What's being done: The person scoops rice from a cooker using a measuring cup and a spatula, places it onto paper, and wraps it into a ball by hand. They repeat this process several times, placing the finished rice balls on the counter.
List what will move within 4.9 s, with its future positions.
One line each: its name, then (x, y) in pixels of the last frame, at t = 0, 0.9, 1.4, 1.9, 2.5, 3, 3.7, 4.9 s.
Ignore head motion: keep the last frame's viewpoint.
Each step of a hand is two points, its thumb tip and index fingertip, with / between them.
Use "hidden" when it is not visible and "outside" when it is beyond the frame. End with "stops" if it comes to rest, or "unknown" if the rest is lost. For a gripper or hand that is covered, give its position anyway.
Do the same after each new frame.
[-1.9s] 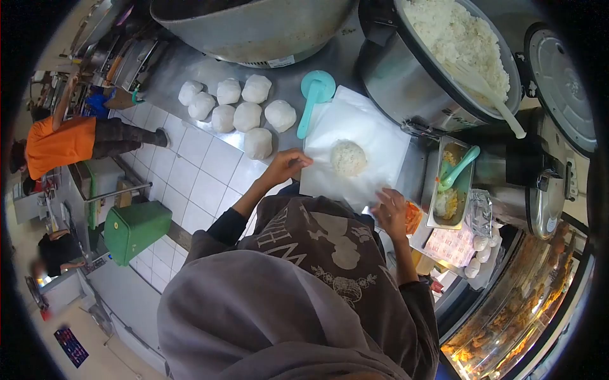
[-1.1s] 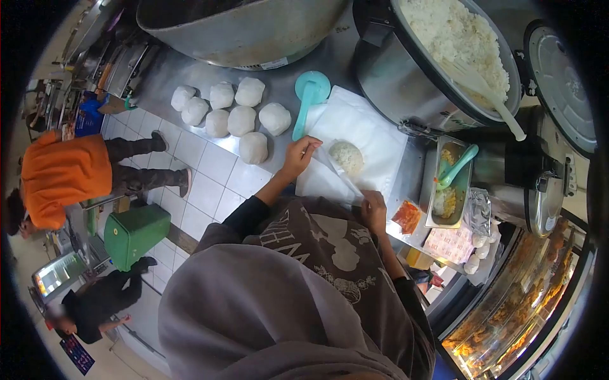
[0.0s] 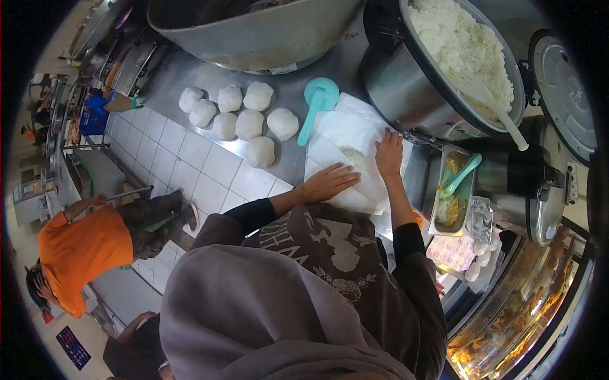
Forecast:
teal measuring cup with handle: (319, 102) (319, 102) (319, 102) (319, 102) (319, 102) (319, 102) (319, 100) (464, 72)
white rice spatula: (488, 102) (488, 102) (488, 102) (488, 102) (488, 102) (488, 102) (500, 40) (488, 60)
rice portion in white wrapping paper: (352, 165) (350, 170) (357, 161) (354, 162) (299, 163) (289, 159) (285, 157) (285, 157)
left hand: (341, 189)/(359, 179) (327, 169)/(334, 159) (344, 150)/(351, 138) (334, 165)/(342, 151) (306, 171)/(291, 155) (302, 163)/(278, 156) (315, 129)/(298, 112) (451, 67)/(449, 63)
right hand: (378, 142)/(388, 131) (362, 192)/(365, 184) (373, 170)/(378, 163) (356, 167)/(367, 163) (310, 154)/(316, 152) (348, 144)/(352, 127) (522, 53)/(523, 43) (502, 69)/(506, 68)

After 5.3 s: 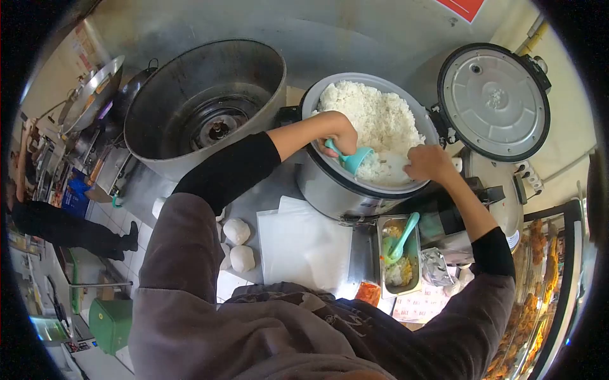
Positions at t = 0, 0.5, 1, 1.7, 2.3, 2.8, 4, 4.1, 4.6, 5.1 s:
teal measuring cup with handle: (352, 159) (373, 126) (382, 95) (375, 108) (365, 98) (347, 106) (266, 201) stops
white rice spatula: (392, 167) (393, 122) (408, 98) (408, 98) (404, 109) (394, 124) (393, 164) stops
left hand: (341, 155)/(336, 158) (376, 131)/(374, 136) (385, 116)/(380, 121) (360, 132)/(358, 133) (348, 122)/(348, 126) (323, 132)/(321, 140) (262, 221)/(258, 206) (264, 226)/(259, 212) (285, 284)/(282, 270) (286, 283)/(284, 280)
right hand: (410, 169)/(417, 163) (401, 151)/(406, 144) (416, 126)/(419, 137) (419, 117)/(418, 133) (410, 110)/(417, 127) (410, 129)/(420, 141) (316, 283)/(318, 278) (316, 280)/(318, 277) (319, 286)/(326, 271) (328, 269)/(330, 268)

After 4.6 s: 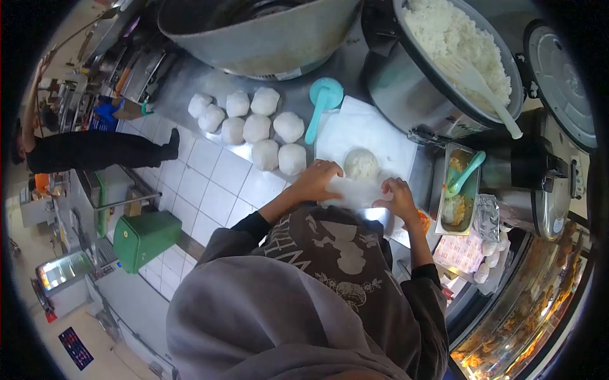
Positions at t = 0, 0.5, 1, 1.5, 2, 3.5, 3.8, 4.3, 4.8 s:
rice portion in white wrapping paper: (361, 168) (361, 168) (359, 166) (364, 175) (362, 173) (367, 173) (365, 176) (348, 149) (235, 158)
left hand: (340, 195)/(340, 177) (340, 193)/(338, 189) (330, 167)/(331, 165) (335, 165)/(334, 162) (352, 199)/(370, 190) (351, 164)/(353, 155) (345, 179)/(351, 167) (350, 169)/(340, 137) (243, 152)/(239, 150)
right hand: (375, 203)/(385, 187) (387, 186)/(389, 185) (385, 201)/(382, 187) (391, 198)/(395, 201) (383, 154)/(388, 142) (381, 179)/(385, 172) (374, 186)/(379, 176) (341, 153)/(360, 138) (270, 161)/(278, 132)

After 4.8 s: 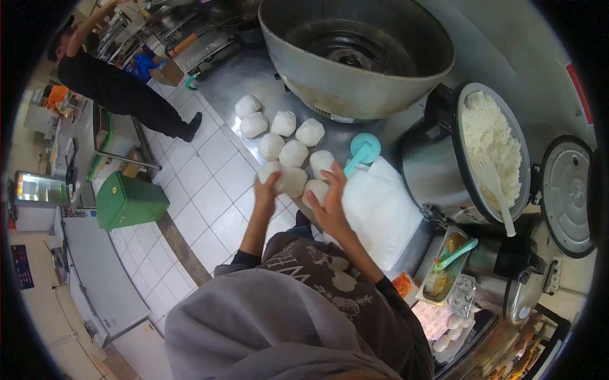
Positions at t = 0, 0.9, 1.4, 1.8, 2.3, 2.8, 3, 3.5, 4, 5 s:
teal measuring cup with handle: (363, 152) (363, 151) (379, 144) (506, 123) (476, 171) (486, 149) (491, 139) (509, 129) (504, 125) (499, 113)
white rice spatula: (495, 190) (512, 167) (497, 163) (505, 175) (492, 196) (504, 178) (507, 150) (526, 146) (529, 152) (522, 143)
left hand: (278, 172)/(272, 167) (361, 166)/(352, 148) (363, 151)/(360, 132) (486, 124)/(488, 103) (477, 160)/(480, 158) (486, 150)/(484, 154) (496, 149)/(496, 151) (510, 144)/(508, 146) (501, 135)/(498, 138) (496, 128)/(493, 130)
right hand: (308, 192)/(326, 171) (526, 175)/(532, 175) (505, 160)/(507, 162) (514, 171)/(518, 175) (504, 193)/(508, 196) (514, 183)/(517, 183) (507, 174)/(508, 172) (529, 171)/(521, 183) (534, 181)/(522, 187) (525, 167)/(518, 179)

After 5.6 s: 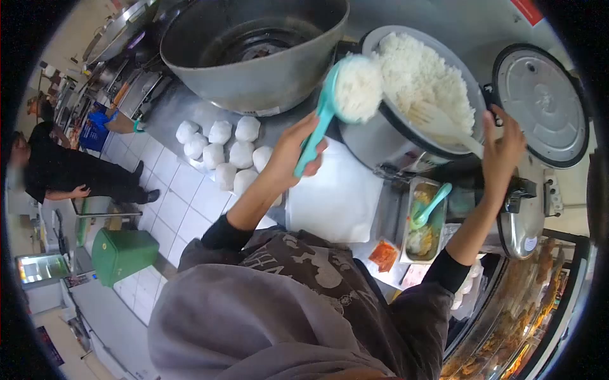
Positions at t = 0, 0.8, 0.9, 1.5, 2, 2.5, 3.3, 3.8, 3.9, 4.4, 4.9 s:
teal measuring cup with handle: (344, 98) (301, 141) (299, 132) stops
rice portion in white wrapping paper: hidden (331, 200) (330, 200) (330, 202) (332, 217) (332, 215) (333, 220) (337, 218) stops
left hand: (318, 121)/(335, 127) (299, 159)/(293, 142) (302, 158)/(299, 142) (309, 223)/(307, 220) (292, 222)/(295, 217) (298, 209)/(298, 204) (324, 232)/(339, 227) (313, 223)/(318, 210) (312, 219)/(316, 209) (314, 219)/(317, 212) (323, 209)/(323, 196)
right hand: (487, 116)/(498, 111) (337, 237)/(338, 231) (336, 237)/(338, 232) (338, 226)/(340, 218) (353, 253)/(350, 246) (361, 221)/(366, 223) (350, 225)/(341, 216) (348, 239)/(350, 226) (350, 236)/(352, 229) (354, 233)/(358, 218) (355, 227)/(357, 219)

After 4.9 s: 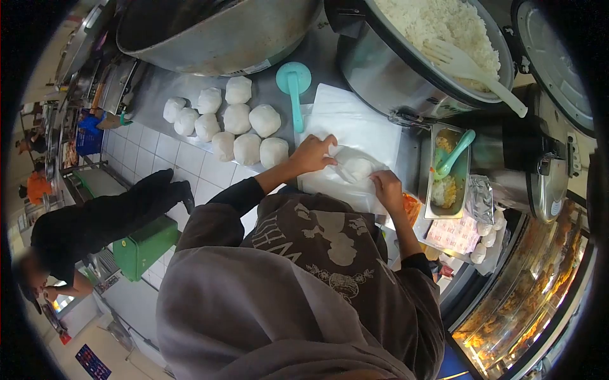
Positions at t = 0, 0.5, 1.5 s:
rice portion in white wrapping paper: (355, 169) (353, 165) (325, 139)
left hand: (336, 165)/(334, 150) (333, 163)/(335, 156) (313, 151)/(316, 136)
right hand: (374, 181)/(375, 172) (370, 175)/(370, 166) (314, 144)/(335, 129)

